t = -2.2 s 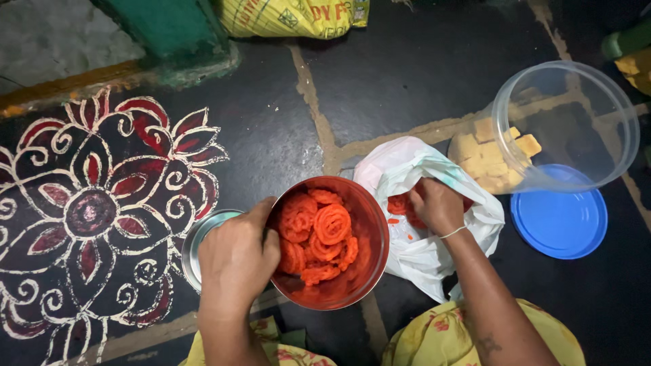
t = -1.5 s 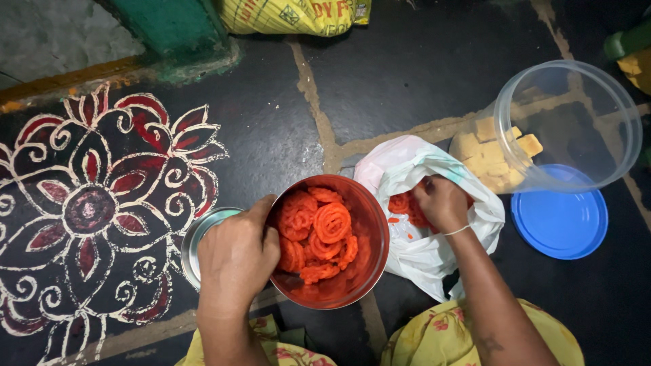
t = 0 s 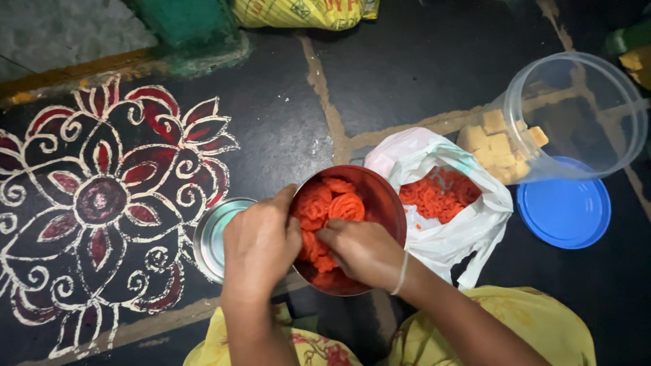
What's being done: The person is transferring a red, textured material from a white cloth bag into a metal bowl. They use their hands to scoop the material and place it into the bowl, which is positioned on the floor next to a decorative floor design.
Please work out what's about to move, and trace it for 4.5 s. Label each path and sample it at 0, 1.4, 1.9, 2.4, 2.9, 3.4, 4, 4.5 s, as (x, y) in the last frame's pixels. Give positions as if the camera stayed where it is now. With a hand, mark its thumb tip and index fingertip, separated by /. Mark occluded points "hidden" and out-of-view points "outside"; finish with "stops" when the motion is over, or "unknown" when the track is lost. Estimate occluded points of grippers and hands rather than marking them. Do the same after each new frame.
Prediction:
right hand: (334, 252)/(322, 237) (410, 188)/(428, 177) (435, 181)/(438, 169) (427, 176)/(429, 175) (431, 179)/(433, 172) (418, 180)/(422, 174) (400, 168)/(414, 158) (416, 176)/(425, 171)

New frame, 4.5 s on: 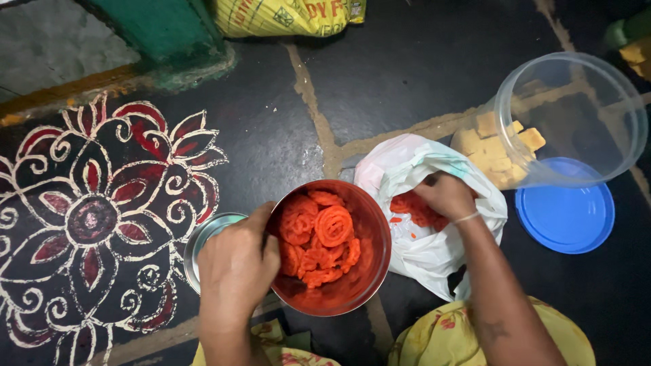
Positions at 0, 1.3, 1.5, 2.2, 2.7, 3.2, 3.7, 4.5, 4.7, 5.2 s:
round steel container: (329, 248) (334, 249) (330, 247) (318, 240) (320, 240) (320, 241) (320, 243) (326, 244) (325, 247) (331, 250)
orange jalebi sweet: hidden hidden hidden hidden hidden hidden hidden (431, 216) (375, 247) (300, 238)
left hand: (269, 236)/(271, 203) (275, 238)/(277, 204) (271, 238)/(273, 203) (267, 231)/(262, 199) (272, 216)/(261, 201) (272, 218)/(261, 202) (270, 219)/(260, 205) (276, 221)/(268, 209) (277, 219)/(271, 212) (274, 225)/(274, 216)
right hand: (412, 183)/(422, 177) (314, 282)/(313, 263) (418, 214)/(413, 209) (374, 253)/(360, 220) (395, 204)/(399, 195) (388, 198)/(390, 187) (385, 205)/(385, 194) (447, 217)/(444, 199) (390, 248)/(385, 227) (286, 245)/(290, 236)

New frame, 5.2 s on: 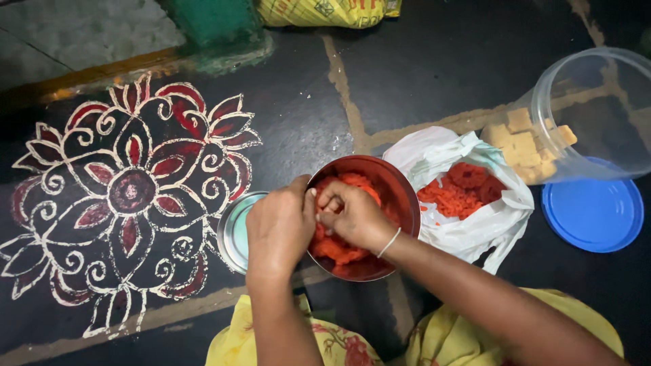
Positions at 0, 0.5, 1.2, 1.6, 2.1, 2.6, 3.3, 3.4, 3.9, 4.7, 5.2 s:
orange jalebi sweet: hidden hidden hidden hidden hidden (445, 175) (362, 206) (341, 208) (335, 217) stops
left hand: (310, 190)/(309, 184) (311, 185)/(311, 174) (304, 183)/(301, 173) (305, 183)/(299, 175) (304, 183)/(300, 175) (310, 184)/(304, 173) (311, 184)/(305, 166) (311, 185)/(306, 166) (318, 185)/(313, 165) (328, 172)/(323, 152) (327, 165)/(324, 152)
right hand: (315, 216)/(319, 208) (447, 204)/(441, 200) (432, 164)/(441, 157) (430, 167)/(432, 160) (435, 168)/(438, 169) (443, 174)/(449, 165) (374, 225)/(372, 201) (358, 226)/(355, 209) (347, 240)/(340, 228) (450, 191)/(448, 160) (458, 193)/(448, 163)

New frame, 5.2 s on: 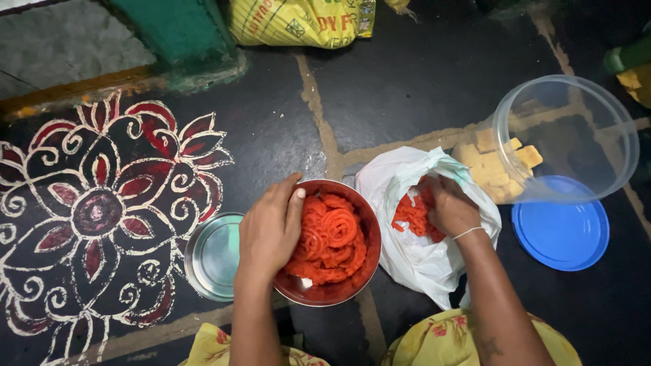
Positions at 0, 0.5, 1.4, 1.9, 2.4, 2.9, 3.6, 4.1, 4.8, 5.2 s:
round steel container: (323, 243) (323, 244) (332, 239) (338, 238) (330, 238) (319, 244) (323, 242) (332, 235) (332, 237) (318, 237)
orange jalebi sweet: hidden (427, 201) (420, 236) (336, 236) (347, 248) (347, 248) (347, 248) (347, 248) hidden hidden
orange jalebi sweet: hidden hidden hidden hidden hidden hidden (420, 197) (429, 214) hidden hidden
left hand: (298, 190)/(297, 175) (298, 191)/(298, 178) (301, 191)/(300, 178) (304, 192)/(304, 178) (301, 190)/(298, 175) (298, 189)/(294, 174) (300, 190)/(296, 174) (295, 185)/(299, 175) (282, 177)/(296, 167) (362, 205)/(351, 193)
right hand: (436, 210)/(426, 180) (426, 204)/(425, 180) (420, 266)/(411, 221) (337, 263)/(347, 236) (445, 200)/(438, 190) (408, 191)/(419, 194) (419, 193)/(427, 180) (432, 226)/(449, 205) (305, 242)/(295, 227) (430, 218)/(430, 212)

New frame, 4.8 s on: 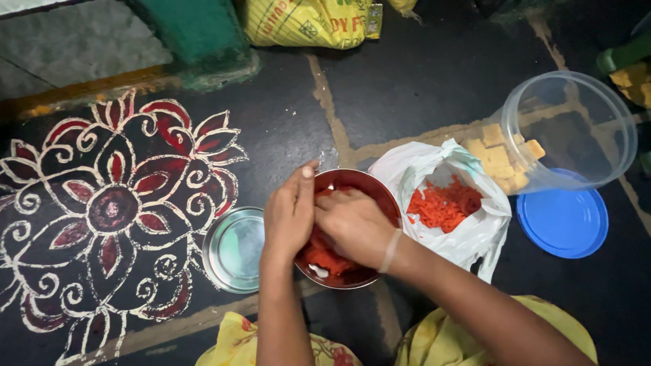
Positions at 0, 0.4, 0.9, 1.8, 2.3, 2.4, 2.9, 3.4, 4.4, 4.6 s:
round steel container: (346, 229) (333, 229) (319, 231) (323, 233) (329, 236) stops
orange jalebi sweet: hidden hidden hidden (388, 185) (406, 193) (416, 199) (353, 246) (339, 255) stops
left hand: (306, 166)/(315, 160) (380, 192)/(368, 182) (380, 171)/(379, 170) (294, 187)/(289, 175) (299, 176)/(310, 173) (299, 177)/(309, 175) (301, 177)/(312, 174) (298, 175)/(307, 174) stops
right hand: (325, 230)/(315, 216) (439, 208)/(439, 203) (397, 248)/(384, 220) (388, 187)/(387, 175) (411, 197)/(417, 185) (429, 204)/(433, 188) (366, 257)/(366, 241) (398, 228)/(394, 216) (394, 186)/(398, 180) (393, 182)/(402, 174)

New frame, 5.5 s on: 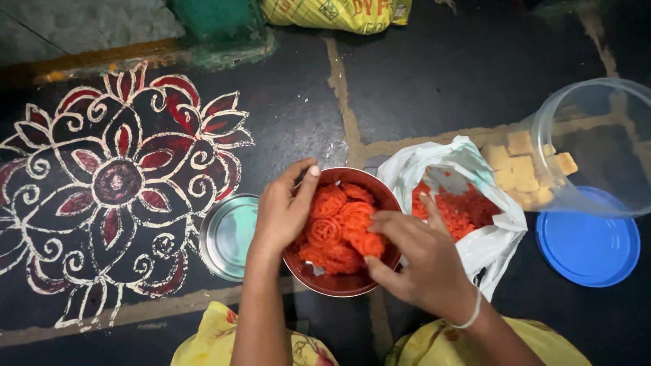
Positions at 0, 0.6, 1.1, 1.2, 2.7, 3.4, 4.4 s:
left hand: (315, 170)/(312, 162) (317, 168)/(313, 161) (314, 167)/(310, 158) (313, 166)/(310, 158) (296, 166)/(322, 167) (299, 163)/(321, 163) (303, 163)/(323, 163)
right hand: (369, 260)/(376, 230) (364, 258)/(368, 236) (456, 211)/(455, 196) (449, 214)/(451, 193) (317, 264)/(310, 234) (339, 222)/(328, 199) (335, 221)/(332, 188)

